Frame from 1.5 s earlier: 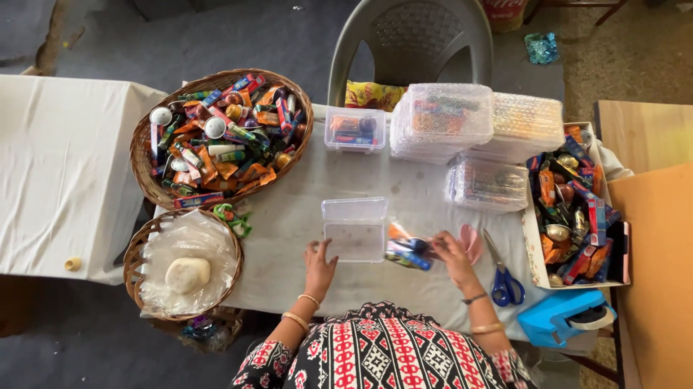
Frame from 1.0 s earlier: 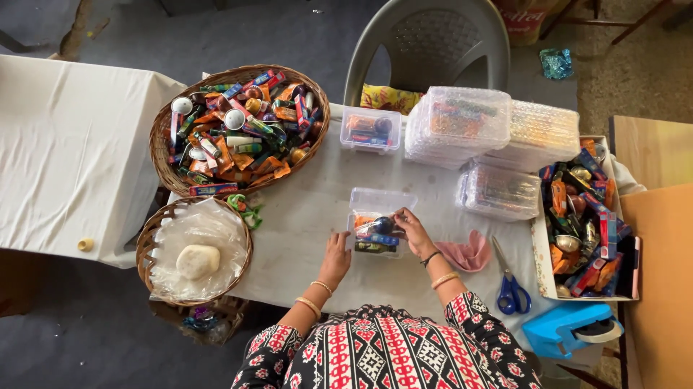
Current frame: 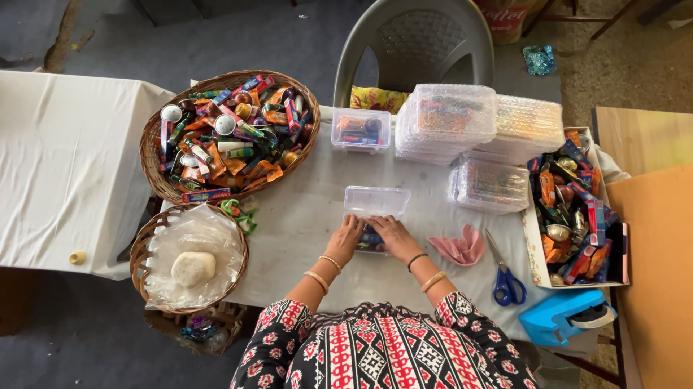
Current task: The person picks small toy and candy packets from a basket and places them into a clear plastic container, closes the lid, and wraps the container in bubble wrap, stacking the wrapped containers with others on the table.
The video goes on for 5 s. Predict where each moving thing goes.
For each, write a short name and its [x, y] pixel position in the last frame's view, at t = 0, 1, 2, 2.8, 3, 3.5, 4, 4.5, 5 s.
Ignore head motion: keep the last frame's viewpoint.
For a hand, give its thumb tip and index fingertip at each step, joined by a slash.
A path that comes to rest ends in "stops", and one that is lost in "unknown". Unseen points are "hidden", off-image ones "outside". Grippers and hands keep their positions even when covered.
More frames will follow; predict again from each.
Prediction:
clear plastic container with hinged lid: [374, 229] [375, 233] [374, 230] [374, 235] [373, 234] [373, 235] [373, 234] [376, 242] [377, 243]
left hand: [352, 237]/[360, 219] [354, 246]/[361, 221] [351, 203]/[340, 177] [355, 247]/[363, 232] [353, 258]/[362, 240] [348, 261]/[361, 246] [349, 244]/[343, 232] [353, 249]/[346, 232] [354, 251]/[349, 231]
right hand: [379, 247]/[366, 219] [391, 248]/[389, 220] [392, 241]/[392, 235] [403, 245]/[403, 239] [412, 243]/[408, 240] [396, 252]/[405, 240] [394, 254]/[400, 243] [394, 264]/[405, 245] [394, 262]/[404, 251]

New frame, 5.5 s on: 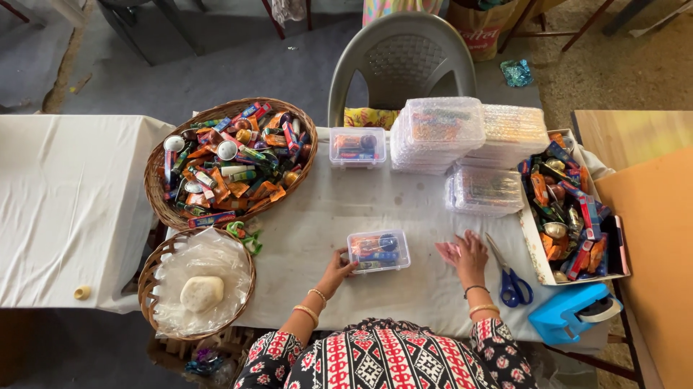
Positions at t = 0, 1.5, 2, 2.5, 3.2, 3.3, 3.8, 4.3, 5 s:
clear plastic container with hinged lid: [378, 251] [355, 194] [355, 142] stops
clear pouch of small packets: [376, 251] [355, 194] [354, 143] stops
pink cloth: [453, 252] [420, 255] [419, 254] [420, 254] [415, 257] stops
left hand: [357, 263]/[350, 249] [330, 212]/[326, 199] [331, 153]/[328, 145] [332, 151]/[327, 147] [341, 165]/[340, 167] [341, 164]/[340, 167] [338, 166]/[339, 169] [341, 176]/[341, 176] [337, 174]/[337, 174]
right hand: [452, 249]/[457, 236] [427, 263]/[430, 247] [425, 262]/[428, 247] [425, 262]/[429, 247] [423, 265]/[426, 250] stops

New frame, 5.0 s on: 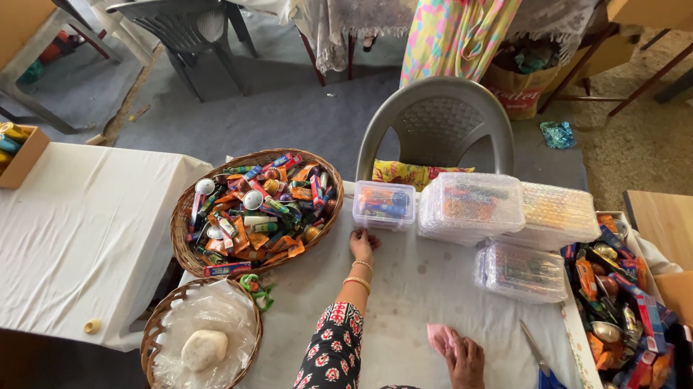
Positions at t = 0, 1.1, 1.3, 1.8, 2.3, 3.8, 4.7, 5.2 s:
pink cloth: [440, 338] [443, 327] [449, 332] [498, 374] [552, 350] [571, 354] [388, 374] [406, 382]
orange packet: hidden hidden hidden hidden hidden [448, 363] [409, 357] [389, 353]
left hand: [365, 227]/[365, 227] [388, 371]/[396, 346] [388, 371]/[399, 347] [384, 378]/[391, 350] [384, 385]/[389, 352] [465, 386]/[462, 377] [404, 376]/[407, 370] [385, 367]/[387, 356]
right hand: [446, 346]/[453, 329] [451, 336]/[455, 320] [454, 341]/[457, 323] [500, 371]/[497, 366] [553, 357]/[574, 351] [486, 374]/[471, 361] [405, 388]/[400, 360] [399, 377]/[400, 372]

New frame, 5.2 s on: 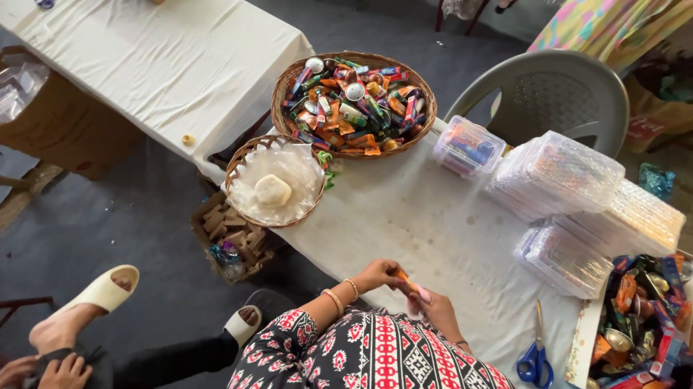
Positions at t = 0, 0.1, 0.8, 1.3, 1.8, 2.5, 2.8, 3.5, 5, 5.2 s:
pink cloth: [418, 298] [425, 293] [453, 308] [453, 306] [426, 253] [435, 299] [440, 307] [440, 305] [404, 272] [408, 288]
orange packet: [404, 280] [406, 273] [401, 223] stops
small blue and red box: [312, 139] [312, 139] [312, 139] [321, 145] [391, 235] [402, 211] [404, 206] [405, 191] stops
left hand: [402, 282]/[407, 276] [401, 270]/[404, 266] [356, 178]/[359, 173] [315, 148]/[311, 137] [388, 235]/[391, 227] [393, 210]/[392, 208] [393, 209]/[394, 201] [360, 124]/[365, 120] [397, 269]/[401, 265] [392, 278]/[395, 271]
right hand: [413, 294]/[412, 293] [422, 288]/[419, 286] [444, 314]/[455, 311] [443, 312]/[455, 310] [434, 261]/[425, 256] [430, 305]/[434, 303] [434, 313]/[440, 309] [435, 311]/[441, 306] [388, 280]/[396, 264] [394, 294]/[394, 291]

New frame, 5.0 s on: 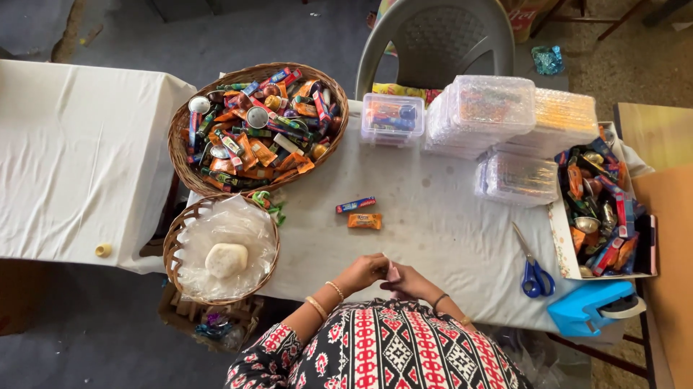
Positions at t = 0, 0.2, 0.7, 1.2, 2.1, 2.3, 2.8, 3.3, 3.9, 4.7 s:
pink cloth: [392, 272] [402, 282] [453, 277] [456, 276] [453, 276] [453, 276] [448, 264] [396, 226] [407, 247] [450, 284]
small dark green bottle: [383, 272] [387, 282] [380, 211] stops
small white tube: [288, 145] [288, 145] [288, 145] [288, 145] hidden hidden [360, 195] [407, 250] [404, 228] [368, 209]
left hand: [384, 274]/[386, 269] [384, 284]/[383, 277] [367, 217]/[372, 207] [362, 220]/[368, 215] [286, 155]/[291, 147] [285, 155]/[287, 152] [355, 208]/[355, 196] [405, 250]/[409, 245] [400, 239]/[400, 231] [357, 214]/[360, 203]
right hand: [381, 286]/[381, 265] [393, 294]/[391, 289] [443, 279]/[452, 275] [443, 280]/[454, 275] [443, 279]/[453, 274] [443, 279]/[453, 274] [461, 252]/[446, 249] [397, 223]/[396, 223] [399, 249]/[401, 233] [444, 293]/[461, 274]

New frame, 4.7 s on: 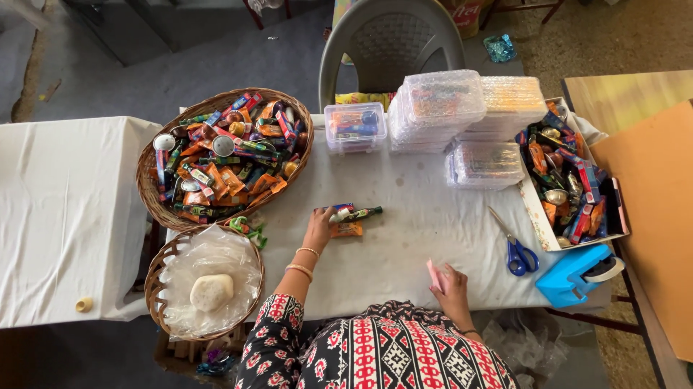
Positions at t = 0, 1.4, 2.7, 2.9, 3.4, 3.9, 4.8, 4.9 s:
pink cloth: [435, 276] [523, 217] [519, 227] stops
left hand: [333, 223]/[335, 211] [329, 272]/[322, 250] [327, 299]/[324, 271] [326, 301]/[324, 273] [294, 297]/[298, 290] [190, 284]/[169, 279] [220, 278]/[191, 276] [232, 279]/[189, 274]
right hand: [431, 286]/[444, 264] [514, 235]/[524, 215] [437, 281]/[441, 238] [439, 279]/[443, 236] [443, 274]/[446, 231] [444, 276]/[448, 233] [405, 249]/[406, 234] [371, 244]/[369, 234]

